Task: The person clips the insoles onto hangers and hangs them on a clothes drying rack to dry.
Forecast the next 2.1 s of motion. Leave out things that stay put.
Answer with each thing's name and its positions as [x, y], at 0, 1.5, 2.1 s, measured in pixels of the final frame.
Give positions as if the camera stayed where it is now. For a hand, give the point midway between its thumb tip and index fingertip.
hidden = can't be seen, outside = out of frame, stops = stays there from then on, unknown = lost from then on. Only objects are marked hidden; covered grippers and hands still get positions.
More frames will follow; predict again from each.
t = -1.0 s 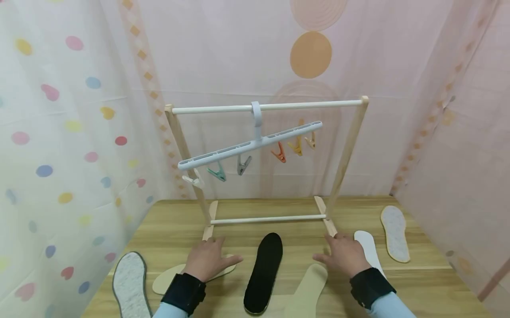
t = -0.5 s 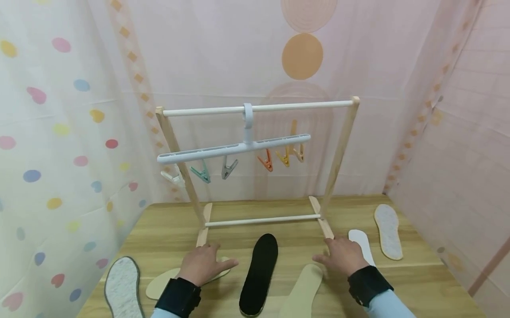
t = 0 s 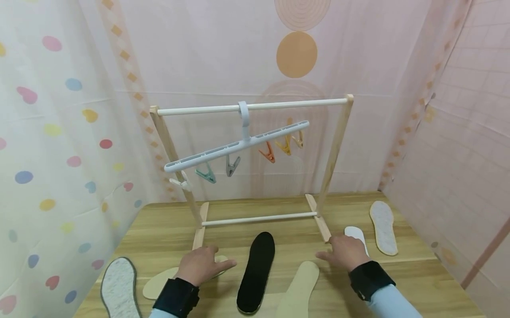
left hand: [215, 256] [216, 267] [215, 270]
right hand: [311, 248] [344, 250] [359, 246]

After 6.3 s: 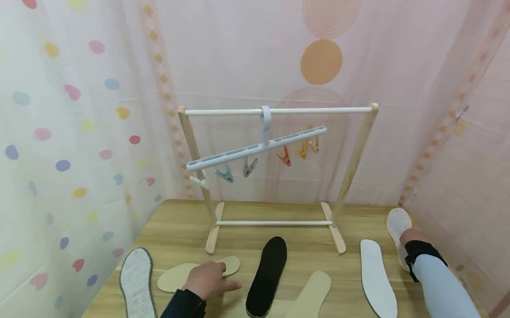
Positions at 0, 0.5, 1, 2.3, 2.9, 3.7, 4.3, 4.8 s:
light gray insole with orange backing: hidden hidden hidden [393, 232] [382, 231] [346, 227] [319, 222] [305, 224]
left hand: [220, 279] [222, 279] [225, 277] [232, 272] [231, 269] [226, 266] [226, 264] [213, 248]

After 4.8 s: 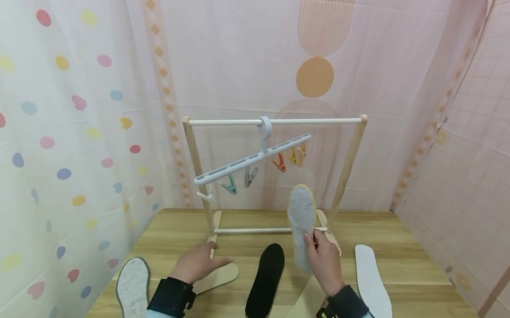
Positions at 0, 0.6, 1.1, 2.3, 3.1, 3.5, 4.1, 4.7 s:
light gray insole with orange backing: [302, 227] [287, 233] [277, 236] [262, 239] [260, 242] [260, 243] [259, 246] [254, 251]
left hand: [213, 254] [201, 238] [195, 227] [195, 197] [203, 199] [207, 207] [211, 205] [211, 201]
right hand: [295, 238] [279, 242] [270, 247] [258, 251] [257, 254] [257, 255] [254, 255] [251, 262]

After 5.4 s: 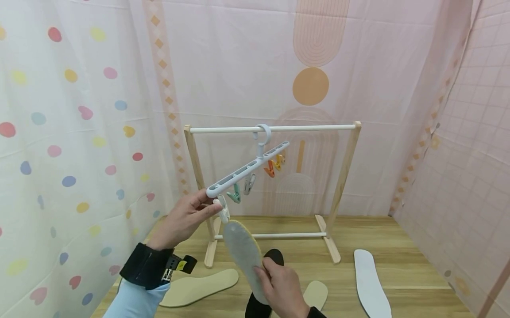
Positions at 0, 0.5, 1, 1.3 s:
light gray insole with orange backing: [246, 257] [237, 250] [236, 250] [232, 248]
right hand: [245, 269] [238, 264] [235, 265] [231, 261]

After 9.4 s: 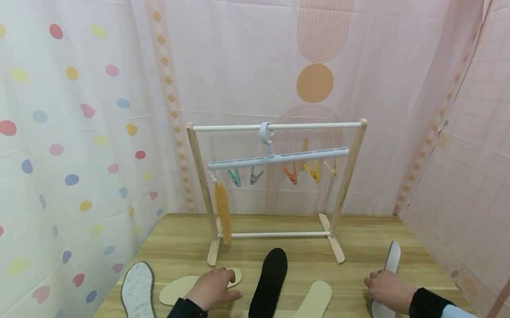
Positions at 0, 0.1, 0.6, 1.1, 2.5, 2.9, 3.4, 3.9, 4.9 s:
white insole with blue backing: [387, 280] [387, 279] [386, 266] [382, 254] [353, 247] [337, 245] [313, 246] [302, 249] [279, 251]
left hand: [225, 287] [225, 287] [224, 286] [223, 286] [224, 273] [226, 267] [225, 261] [225, 248] [223, 212]
right hand: [365, 292] [365, 290] [360, 272] [350, 254] [337, 233] [324, 232] [304, 231] [295, 233] [270, 234]

